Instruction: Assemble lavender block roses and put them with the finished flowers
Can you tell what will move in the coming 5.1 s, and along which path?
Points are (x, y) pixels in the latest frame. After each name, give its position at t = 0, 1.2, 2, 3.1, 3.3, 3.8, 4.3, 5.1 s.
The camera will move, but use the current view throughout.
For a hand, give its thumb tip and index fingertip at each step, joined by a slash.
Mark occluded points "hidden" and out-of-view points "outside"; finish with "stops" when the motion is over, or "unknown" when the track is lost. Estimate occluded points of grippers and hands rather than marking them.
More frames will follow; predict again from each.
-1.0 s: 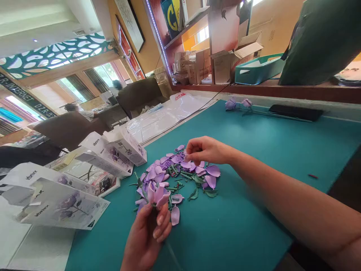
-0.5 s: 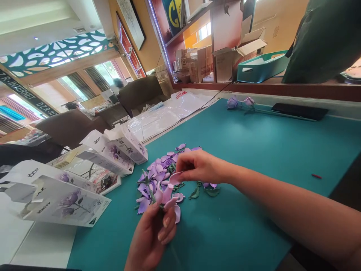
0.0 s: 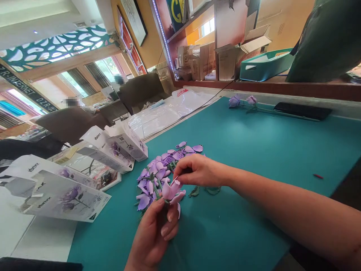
lavender block rose with green stem: (169, 200) (170, 201) (170, 196) (170, 195) (171, 195) (155, 190) (154, 195) (137, 194)
left hand: (167, 197)/(174, 207) (169, 196)/(178, 199) (169, 195)/(173, 207) (167, 195)/(171, 206) (168, 195)/(172, 205) (153, 190)/(158, 191) (151, 192)/(157, 184) (132, 194)/(146, 191)
right hand: (177, 183)/(175, 184) (177, 185)/(174, 185) (173, 174)/(166, 175) (177, 202)/(165, 186) (176, 202)/(164, 186) (174, 164)/(175, 167) (178, 233)/(186, 227) (189, 156)/(188, 160)

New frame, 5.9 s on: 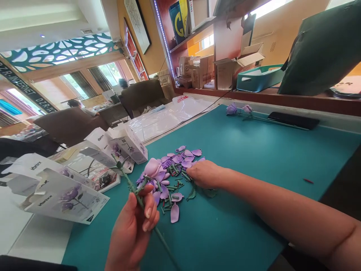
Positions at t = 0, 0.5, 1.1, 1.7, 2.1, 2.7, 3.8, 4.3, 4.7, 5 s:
lavender block rose with green stem: (140, 191) (141, 188) (150, 184) (155, 185) (156, 186) (157, 187) (146, 185) (148, 185) stops
green leaf piece: (189, 178) (191, 180) (167, 182) (165, 185) (165, 186) (166, 187) hidden hidden hidden hidden
curved green leaf piece: (210, 193) (210, 193) hidden hidden hidden hidden (196, 192) (172, 189) stops
left hand: (137, 190)/(152, 189) (141, 195)/(142, 186) (157, 189)/(153, 181) (158, 192)/(156, 186) (159, 193)/(159, 188) (161, 194)/(162, 191) (150, 190)/(149, 186) (153, 190)/(151, 186) (158, 192)/(156, 187) (158, 192)/(156, 188)
right hand: (198, 178)/(193, 178) (186, 170)/(190, 172) (170, 184)/(173, 185) (169, 187)/(170, 187) (168, 187)/(171, 187) (168, 187)/(173, 188) (201, 191)/(200, 194) (178, 191)/(164, 191) (176, 193)/(166, 190) (175, 192)/(167, 189)

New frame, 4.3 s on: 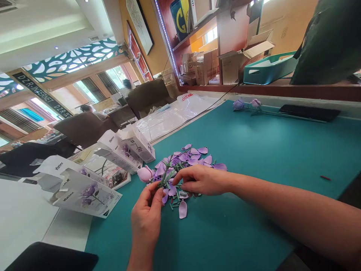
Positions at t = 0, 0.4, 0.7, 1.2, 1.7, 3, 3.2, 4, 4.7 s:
curved green leaf piece: (179, 186) (178, 186) (178, 186) (178, 187) (175, 194) (176, 184) stops
left hand: (161, 187)/(160, 183) (166, 189)/(164, 185) (166, 189)/(164, 185) (167, 190)/(165, 186) (162, 192)/(162, 183) (167, 192)/(168, 183) stops
right hand: (185, 188)/(172, 188) (183, 190)/(174, 187) (182, 189)/(174, 186) (181, 188)/(174, 184) (180, 200)/(177, 193) (177, 187)/(177, 185) stops

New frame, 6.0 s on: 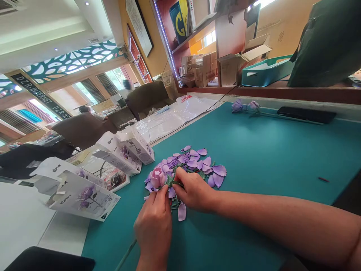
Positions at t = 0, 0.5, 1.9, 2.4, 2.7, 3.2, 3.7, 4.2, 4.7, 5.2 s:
lavender block rose with green stem: (162, 184) (162, 183) (158, 184) (150, 181) (162, 177) (163, 175) (132, 187) (106, 238) (110, 244) (109, 248)
green leaf piece: hidden hidden hidden (128, 180) (144, 175) (147, 172) hidden hidden hidden hidden
curved green leaf piece: (174, 182) (174, 182) (170, 187) (163, 175) (173, 168) (177, 167) hidden hidden hidden hidden
left hand: (165, 194)/(166, 187) (166, 193)/(167, 186) (164, 194)/(164, 185) (155, 190)/(146, 187) (166, 183)/(159, 182) (171, 181)/(161, 178) (146, 199)/(140, 188) (109, 258)/(117, 233) (108, 264)/(118, 242) (107, 265)/(117, 242)
right hand: (175, 187)/(177, 186) (174, 186)/(175, 184) (167, 198)/(173, 192) (182, 169)/(172, 155) (181, 167)/(179, 156) (181, 167)/(180, 168) (183, 162)/(180, 166) (180, 176)/(179, 179) stops

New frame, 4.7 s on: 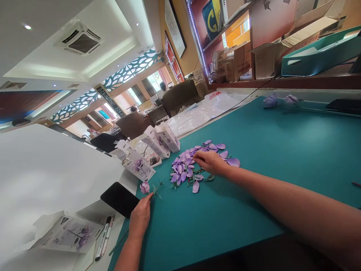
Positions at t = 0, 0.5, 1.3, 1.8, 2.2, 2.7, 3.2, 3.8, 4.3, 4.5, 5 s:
left hand: (149, 201)/(154, 193) (148, 202)/(153, 194) (142, 209)/(144, 208) (146, 203)/(146, 205) (174, 179)/(176, 182) (182, 171)/(178, 166) (202, 175)/(197, 165) (223, 183)/(226, 172) (180, 165)/(184, 166) (179, 165)/(184, 167) (182, 166)/(187, 169)
right hand: (194, 159)/(194, 162) (195, 159)/(194, 161) (195, 160)/(194, 162) (197, 154)/(198, 158) (204, 143)/(204, 146) (215, 142)/(216, 138) (207, 148)/(207, 144) (208, 145)/(208, 143) (209, 146)/(207, 147) (203, 156)/(201, 157) (198, 150)/(195, 149)

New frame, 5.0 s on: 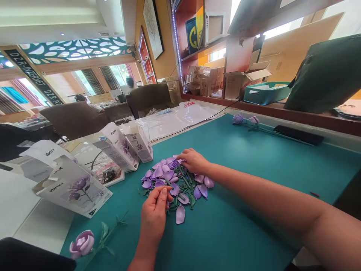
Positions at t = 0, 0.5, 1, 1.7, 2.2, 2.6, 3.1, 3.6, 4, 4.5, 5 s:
small purple flower-center piece: hidden hidden (166, 192) (159, 186) (143, 186) (139, 185) (135, 187) (145, 185) (148, 185) (162, 186) (163, 188)
small purple petal piece: hidden hidden hidden hidden hidden hidden hidden (183, 151) (179, 150) (174, 177) (175, 183)
left hand: (167, 188)/(172, 190) (166, 188)/(171, 190) (164, 188)/(169, 190) (160, 187)/(156, 188) (146, 187)/(142, 185) (141, 185)/(139, 184) (136, 186)/(135, 186) (146, 186)/(144, 185) (149, 186)/(147, 180) (162, 190)/(160, 183) (163, 187)/(163, 188)
right hand: (182, 161)/(176, 161) (177, 165)/(174, 166) (176, 165)/(174, 165) (191, 158)/(188, 159) (201, 152)/(196, 152) (204, 155)/(199, 155) (200, 157)/(195, 159) (180, 150)/(180, 148) (178, 150)/(178, 151) (175, 184)/(175, 173) (176, 189)/(177, 186)

